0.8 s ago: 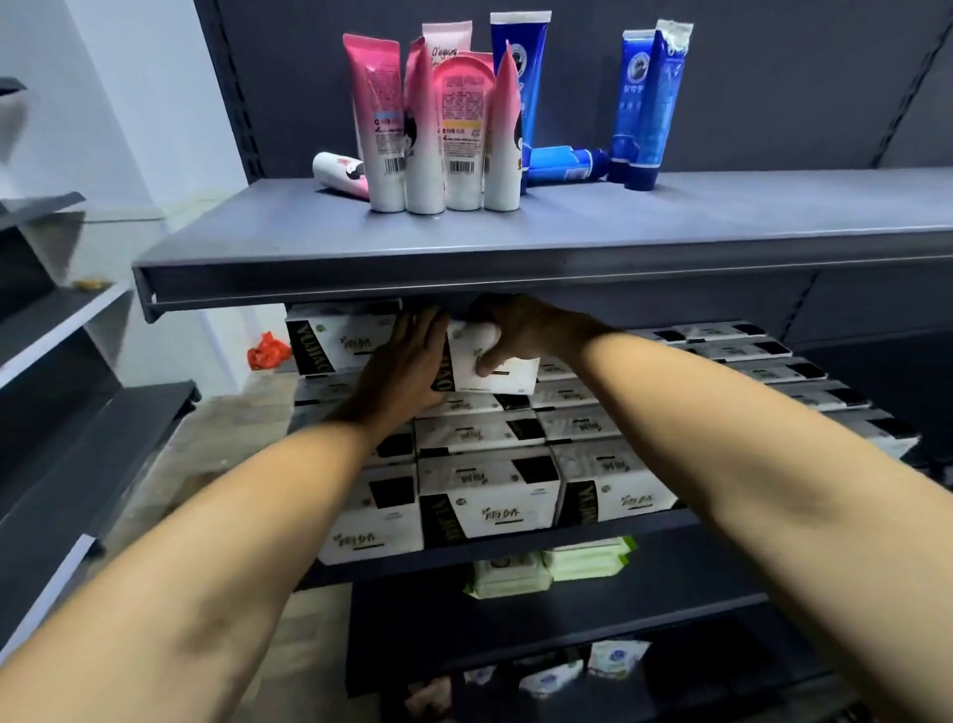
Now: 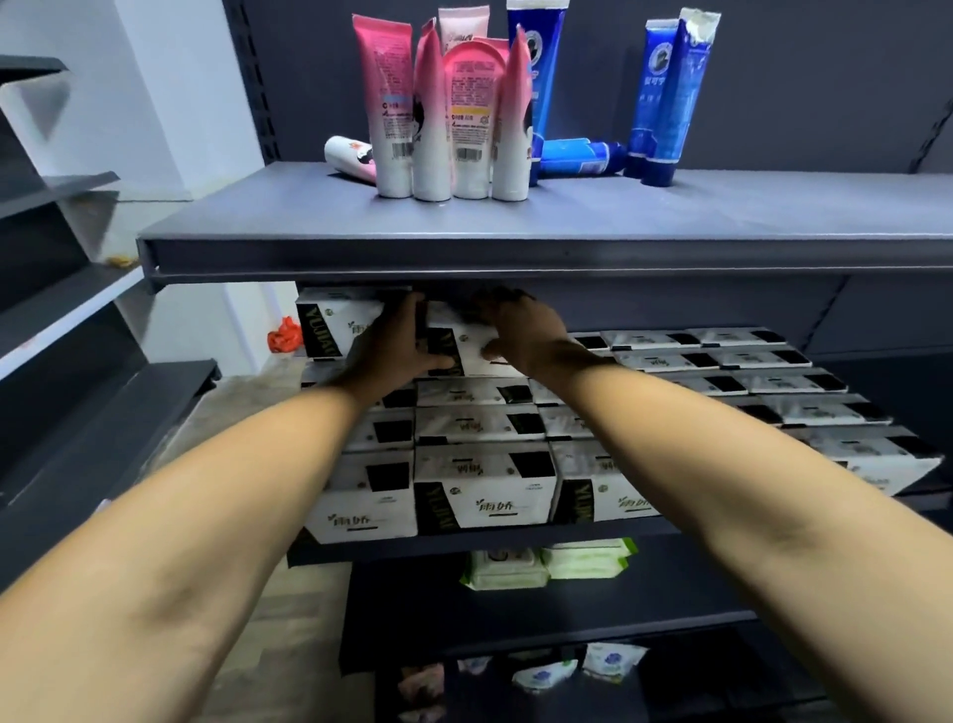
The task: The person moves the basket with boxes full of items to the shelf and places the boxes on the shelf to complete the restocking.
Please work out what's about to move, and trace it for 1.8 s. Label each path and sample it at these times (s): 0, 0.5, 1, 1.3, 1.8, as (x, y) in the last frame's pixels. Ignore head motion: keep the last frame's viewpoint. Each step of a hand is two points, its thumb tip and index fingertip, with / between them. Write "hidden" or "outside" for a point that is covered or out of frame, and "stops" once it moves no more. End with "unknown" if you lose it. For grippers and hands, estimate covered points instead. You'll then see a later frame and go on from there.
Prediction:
white and black tissue box: (481, 338) (475, 338) (469, 326) (467, 318) (469, 317)
left hand: (452, 360)/(420, 293) (416, 366)/(391, 302) (417, 359)/(391, 300) (420, 359)/(396, 306) (416, 356)/(394, 311)
right hand: (486, 353)/(478, 300) (476, 356)/(460, 298) (473, 328)/(447, 284) (467, 321)/(444, 276) (460, 340)/(457, 282)

